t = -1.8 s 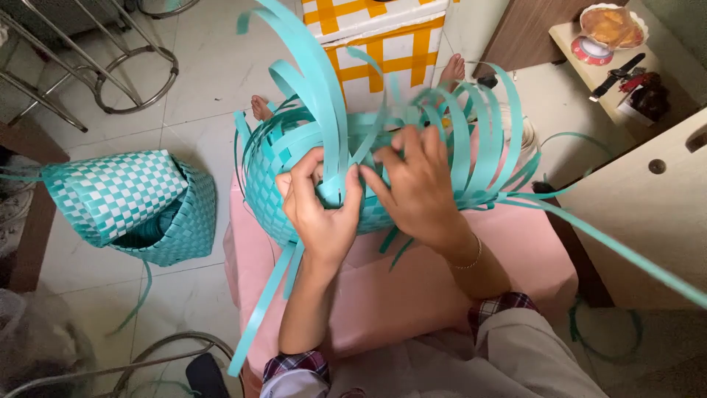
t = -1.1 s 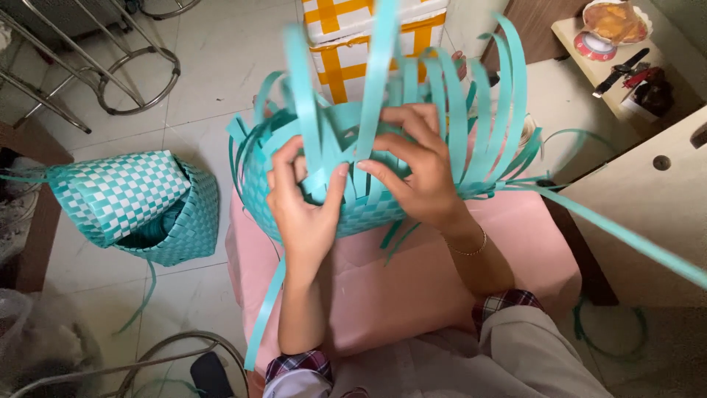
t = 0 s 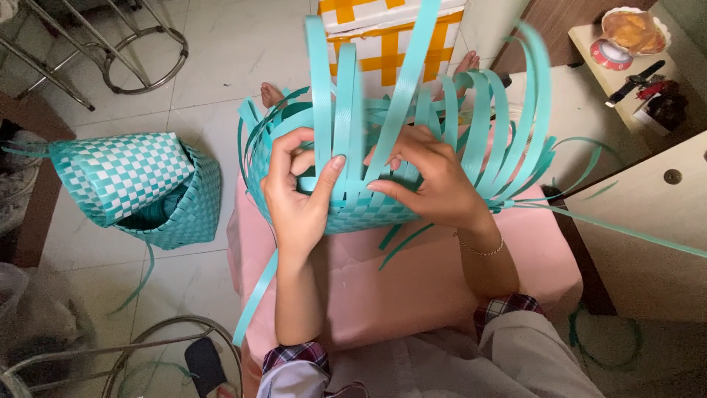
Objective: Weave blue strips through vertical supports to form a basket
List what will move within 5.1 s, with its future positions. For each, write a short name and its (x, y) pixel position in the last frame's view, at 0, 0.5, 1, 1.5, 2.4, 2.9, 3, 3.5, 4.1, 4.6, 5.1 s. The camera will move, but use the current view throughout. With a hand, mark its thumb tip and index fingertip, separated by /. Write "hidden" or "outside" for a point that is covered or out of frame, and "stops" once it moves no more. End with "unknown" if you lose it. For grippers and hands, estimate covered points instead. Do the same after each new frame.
partly woven turquoise basket with loose strips: (365, 177) (362, 180) (364, 179) (363, 177) (357, 173) (351, 168) (351, 167) (355, 165) (355, 165) (357, 166) (366, 170)
left hand: (340, 158)/(320, 136) (340, 154)/(316, 135) (339, 151)/(318, 128) (370, 205)/(344, 127) (346, 186)/(302, 120) (337, 178)/(275, 108) (334, 180)/(278, 112) (370, 176)/(355, 159) (368, 178)/(356, 188) (363, 161)/(366, 161) (387, 165)/(370, 179)
right hand: (364, 182)/(380, 166) (365, 195)/(365, 182) (369, 191)/(369, 185) (375, 191)/(367, 196) (379, 172)/(402, 156) (361, 180)/(370, 154) (370, 173)/(380, 167) (371, 173)/(382, 173) (377, 169)/(393, 158) (384, 143)/(391, 142) (393, 159)/(403, 159)

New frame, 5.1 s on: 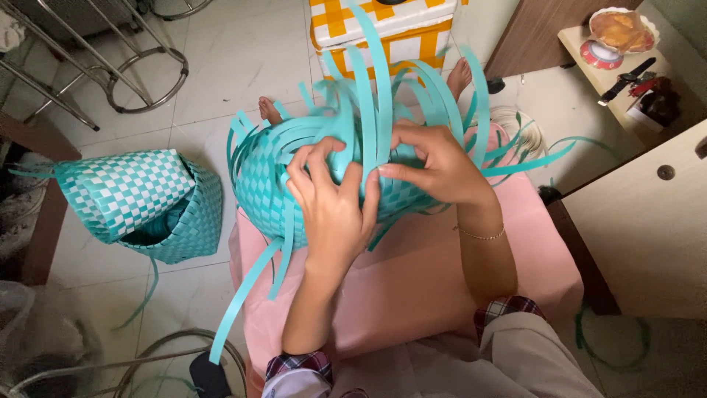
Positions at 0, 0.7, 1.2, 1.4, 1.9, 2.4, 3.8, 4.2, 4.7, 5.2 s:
partly woven turquoise basket with loose strips: (353, 177) (348, 172) (351, 172) (351, 172) (348, 171) (350, 171) (346, 172) (340, 168) (342, 169) (337, 164)
left hand: (373, 172)/(358, 185) (373, 165)/(362, 174) (380, 175)/(370, 184) (379, 191)/(388, 187) (388, 187)/(386, 163) (373, 164)/(363, 165) (367, 156)/(357, 163) (345, 151)/(335, 159) (368, 169)/(343, 162) (345, 166)/(312, 166)
right hand: (379, 166)/(389, 165) (373, 158)/(385, 157) (375, 151)/(384, 140) (379, 148)/(385, 141) (388, 145)/(389, 151) (391, 141)/(386, 152) (386, 148)/(394, 137) (369, 186)/(384, 179) (373, 154)/(383, 141) (427, 136)/(428, 124)

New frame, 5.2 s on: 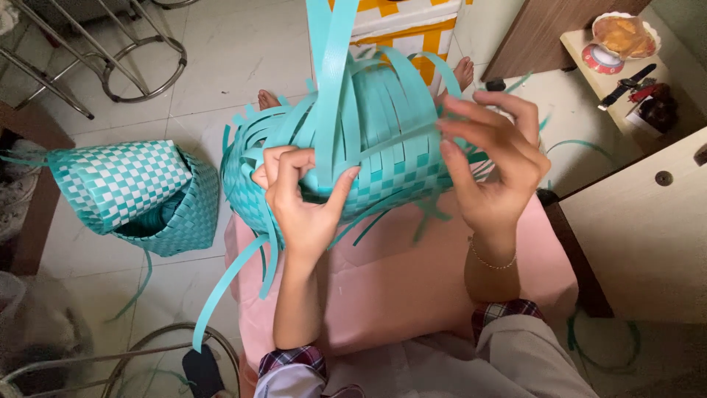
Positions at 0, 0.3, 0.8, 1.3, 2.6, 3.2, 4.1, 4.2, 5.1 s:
partly woven turquoise basket with loose strips: (345, 164) (347, 165) (350, 169) (349, 169) (352, 172) (356, 175) (340, 181) (338, 179) (331, 181)
left hand: (352, 166)/(320, 165) (355, 166)/(317, 171) (357, 163)/(328, 169) (340, 160)/(311, 173) (377, 182)/(370, 161) (396, 202)/(377, 175) (383, 182)/(360, 190) (375, 185)/(372, 181) (346, 174)/(333, 182)
right hand: (439, 138)/(440, 126) (390, 151)/(396, 149) (367, 151)/(383, 154) (365, 167)/(384, 165) (384, 150)/(390, 153) (376, 174)/(385, 176) (419, 226)/(419, 219) (399, 202)/(393, 193) (360, 180)/(378, 178)

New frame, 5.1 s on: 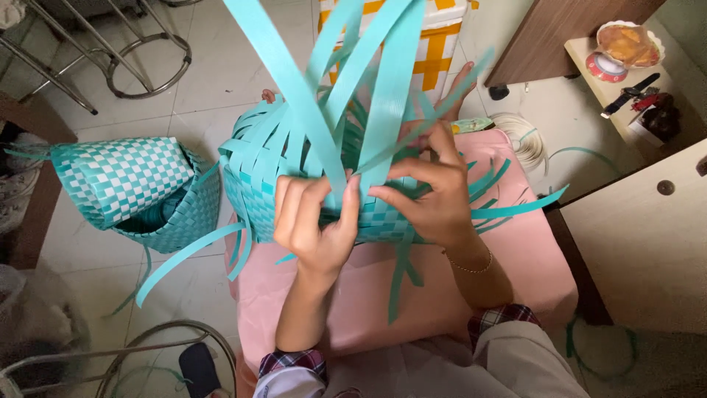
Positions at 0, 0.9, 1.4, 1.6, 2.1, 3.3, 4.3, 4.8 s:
left hand: (356, 176)/(342, 184) (347, 176)/(339, 189) (363, 187)/(353, 206) (375, 192)/(359, 198) (355, 171)/(345, 177) (361, 169)/(353, 175) (374, 182)/(380, 180) (364, 165)/(348, 170)
right hand: (368, 183)/(387, 181) (364, 198)/(382, 192) (381, 169)/(396, 172) (394, 166)/(402, 168) (390, 160)/(390, 165) (383, 166)/(383, 148) (393, 161)/(391, 138) (382, 153)/(392, 147)

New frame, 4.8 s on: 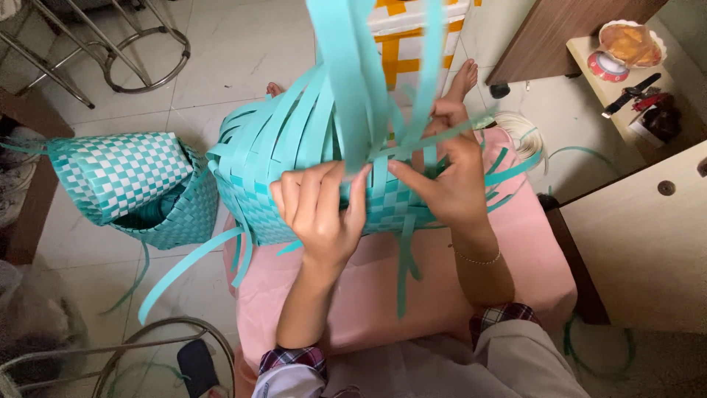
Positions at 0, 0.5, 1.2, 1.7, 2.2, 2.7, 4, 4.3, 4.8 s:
partly woven turquoise basket with loose strips: (337, 177) (338, 177) (341, 178) (338, 178) (337, 178) (353, 156) (359, 155) stops
left hand: (367, 165)/(351, 170) (359, 161)/(346, 171) (367, 165)/(359, 168) (355, 161)/(346, 165) (364, 151)/(351, 144) (261, 138)/(241, 110) (300, 123)/(302, 127) (327, 128)/(304, 106) (335, 123)/(325, 119)
right hand: (385, 153)/(396, 147) (412, 144)/(409, 147) (407, 165)/(407, 170) (412, 177)/(406, 176) (396, 187)/(403, 159) (442, 109)/(456, 101) (439, 132)/(454, 99) (433, 133)/(451, 109) (430, 146)/(445, 120)

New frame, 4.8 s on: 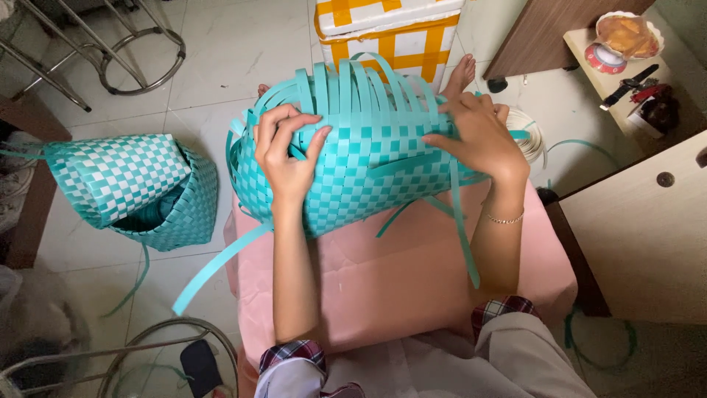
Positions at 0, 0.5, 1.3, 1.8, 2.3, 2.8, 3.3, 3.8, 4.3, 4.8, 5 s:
partly woven turquoise basket with loose strips: (358, 154) (358, 155) (362, 163) (368, 178) (376, 181) (369, 171) (362, 159) (358, 156) (358, 153) (324, 105) (322, 90)
left hand: (329, 121)/(318, 117) (330, 127)/(316, 120) (320, 180)/(326, 129) (362, 194)/(360, 160) (373, 185)/(367, 161) (348, 161)/(345, 143) (308, 122)/(303, 117) (290, 147)/(280, 123) (301, 146)/(267, 115) (323, 160)/(280, 176) (336, 197)/(303, 201)
right hand: (425, 142)/(439, 116) (415, 162)/(418, 110) (426, 178)/(425, 116) (394, 199)/(381, 146) (656, 99)/(633, 87) (495, 134)/(496, 148) (491, 132)/(486, 137) (477, 122)/(476, 126) (475, 113)/(469, 113) (428, 52)/(435, 78) outside/(466, 28)

